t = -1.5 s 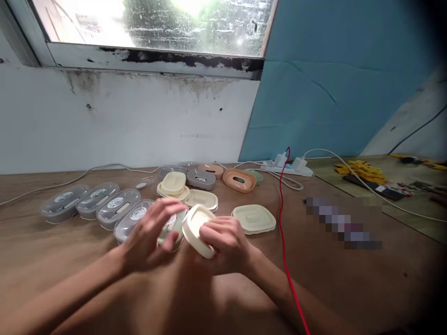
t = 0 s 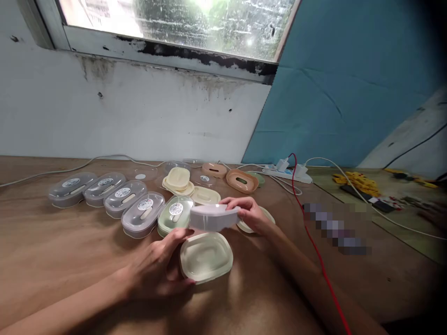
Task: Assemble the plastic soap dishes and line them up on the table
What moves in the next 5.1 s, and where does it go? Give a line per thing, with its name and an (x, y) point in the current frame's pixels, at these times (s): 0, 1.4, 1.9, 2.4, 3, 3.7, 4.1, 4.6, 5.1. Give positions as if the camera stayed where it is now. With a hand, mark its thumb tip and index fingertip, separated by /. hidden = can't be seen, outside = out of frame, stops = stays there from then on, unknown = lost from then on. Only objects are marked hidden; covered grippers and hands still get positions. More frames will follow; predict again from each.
grey slotted soap dish tray: (214, 218) (207, 246) (194, 233) (190, 247) (199, 234) (199, 232) (201, 233) (202, 240) (202, 242)
clear lid with sticker: (141, 177) hidden hidden (224, 231) (226, 229) (201, 229) (201, 230) (203, 236) (203, 238)
left hand: (192, 280)/(195, 235) (162, 173)/(163, 171) (165, 162)/(162, 157) (203, 213)/(197, 218) (188, 253)/(191, 239) (191, 258)/(196, 226) (191, 257)/(194, 226) (191, 265)/(196, 228) (188, 268)/(191, 224)
right hand: (235, 208)/(225, 211) (224, 266)/(202, 222) (212, 243)/(204, 209) (217, 259)/(215, 194) (221, 207)/(225, 208) (206, 228)/(219, 220) (208, 255)/(203, 209) (210, 265)/(204, 214) (211, 263)/(203, 214)

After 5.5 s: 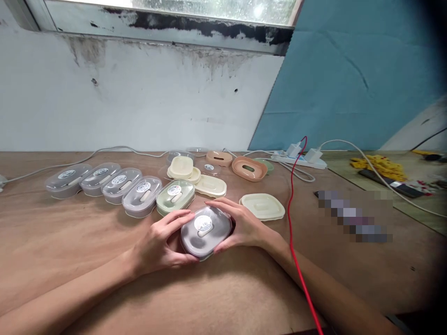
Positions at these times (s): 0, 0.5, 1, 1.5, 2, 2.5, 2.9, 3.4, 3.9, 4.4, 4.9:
grey slotted soap dish tray: (205, 233) (202, 234) (187, 238) (186, 234) (149, 210) (120, 206) stops
clear lid with sticker: (205, 229) (201, 229) (186, 233) (185, 230) (149, 207) (118, 200) stops
grey soap dish with clear lid: (122, 185) (133, 178) (134, 154) stops
grey soap dish with clear lid: (142, 196) (147, 195) (143, 162) stops
green soap dish with clear lid: (175, 196) (175, 196) (175, 196) (167, 191) (137, 179) stops
cream soap dish base: (210, 186) (210, 186) (210, 186) (210, 186) (210, 186) (202, 197) (197, 221) (201, 221) (203, 219) (202, 222) (191, 224)
cream soap dish base: (182, 166) (182, 166) (182, 166) (182, 166) (182, 166) (182, 166) (194, 167) (185, 167) (167, 188) stops
peach slotted soap dish tray: (249, 168) (249, 168) (249, 168) (249, 168) (249, 168) (249, 168) (249, 168) (249, 168) (245, 177) (217, 188) (216, 218)
left hand: (195, 257)/(198, 216) (151, 191)/(138, 172) (140, 177)/(134, 155) (165, 205)/(165, 198) (164, 204)/(167, 186) (170, 188)/(174, 169) (201, 178)/(199, 164) (181, 183)/(189, 172) (196, 231)/(203, 209) (188, 237)/(190, 203) (189, 238)/(186, 198)
right hand: (213, 252)/(204, 204) (210, 257)/(202, 204) (201, 257)/(196, 215) (200, 248)/(192, 218) (173, 209)/(166, 191) (201, 213)/(202, 195) (197, 241)/(197, 215) (244, 180)/(245, 176) (248, 182)/(247, 186) (237, 176)/(232, 190) (209, 223)/(205, 196)

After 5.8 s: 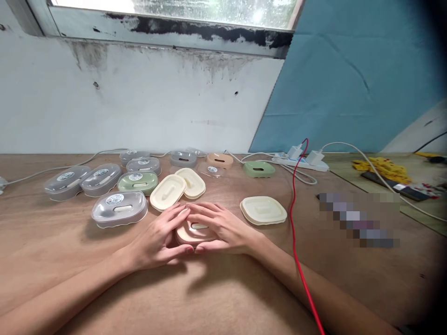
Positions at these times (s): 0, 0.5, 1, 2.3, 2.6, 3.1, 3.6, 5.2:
cream soap dish base: (168, 192) (168, 192) (168, 192) (168, 192) (168, 192) (168, 192) (168, 192) (193, 239)
peach slotted soap dish tray: (198, 228) (199, 226) (196, 226) (197, 226) (198, 227) (197, 227) (221, 195) (226, 181)
clear lid with sticker: (212, 170) (213, 171) (210, 197) (200, 218) (201, 221) (200, 222) (224, 191) hidden
left hand: (187, 246)/(194, 211) (188, 244)/(192, 210) (189, 243)/(182, 193) (189, 243)/(190, 206) (188, 245)/(188, 209) (187, 244)/(188, 215) (177, 219)/(175, 196) (183, 257)/(198, 228)
right hand: (195, 251)/(184, 220) (209, 175)/(212, 166) (209, 209)/(207, 188) (205, 243)/(195, 211) (204, 247)/(193, 213) (204, 252)/(191, 214) (220, 209)/(221, 180) (224, 161)/(221, 158)

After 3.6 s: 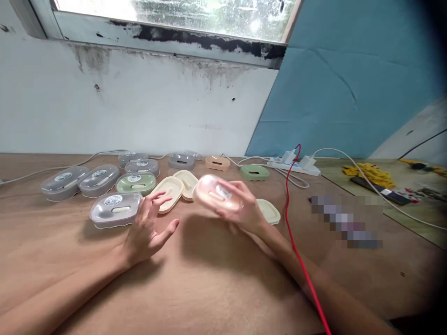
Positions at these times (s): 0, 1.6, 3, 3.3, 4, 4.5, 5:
cream soap dish base: (167, 194) (193, 239) (193, 227) (192, 219) hidden hidden hidden
peach slotted soap dish tray: (218, 196) (223, 183) stops
clear lid with sticker: (221, 193) hidden (229, 179) stops
green slotted soap dish tray: (254, 172) (254, 172) (262, 167) (238, 155) (189, 215) stops
left hand: (175, 220)/(174, 198) (180, 257)/(195, 228) (185, 242)/(180, 199) (184, 233)/(177, 195) (185, 239)/(174, 192) (183, 235)/(180, 203) (182, 235)/(181, 203)
right hand: (217, 210)/(218, 183) (221, 164)/(218, 161) (257, 171)/(274, 156) (239, 165)/(239, 152) (201, 235)/(191, 202) (183, 177)/(192, 172) (194, 162)/(197, 157)

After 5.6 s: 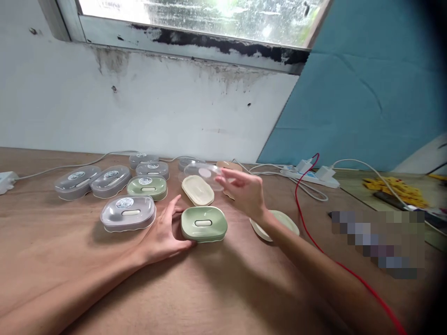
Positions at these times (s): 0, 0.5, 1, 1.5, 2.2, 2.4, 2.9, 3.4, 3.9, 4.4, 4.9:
cream soap dish base: (198, 191) (198, 191) (198, 191) (198, 191) (198, 191) (198, 191) (197, 189) (208, 199) (211, 235) (208, 238) (208, 242)
green slotted soap dish tray: (204, 223) (203, 225) (207, 231) (208, 232) (208, 233) (201, 226) (172, 206) (173, 197) stops
clear lid with sticker: (205, 175) (208, 218) (208, 226) (209, 226) (209, 226) (201, 220) (172, 201) (173, 193) stops
peach slotted soap dish tray: (229, 167) (229, 167) (229, 167) (229, 167) (229, 167) (229, 167) (229, 167) (229, 167) (229, 167) (224, 168) (219, 199)
left hand: (191, 241)/(182, 195) (192, 243)/(192, 206) (194, 249)/(193, 203) (194, 249)/(202, 211) (191, 249)/(201, 212) (181, 231)/(198, 211) (183, 228)/(193, 224) (177, 222)/(185, 202) (195, 245)/(200, 243) (195, 251)/(198, 250) (190, 243)/(197, 226)
right hand: (217, 178)/(218, 171) (221, 235)/(211, 212) (218, 245)/(211, 211) (219, 249)/(212, 212) (220, 260)/(211, 212) (212, 249)/(208, 210) (205, 207)/(194, 194) (212, 216)/(213, 191) (227, 180)/(225, 172) (222, 173)/(230, 167) (217, 213)/(216, 188)

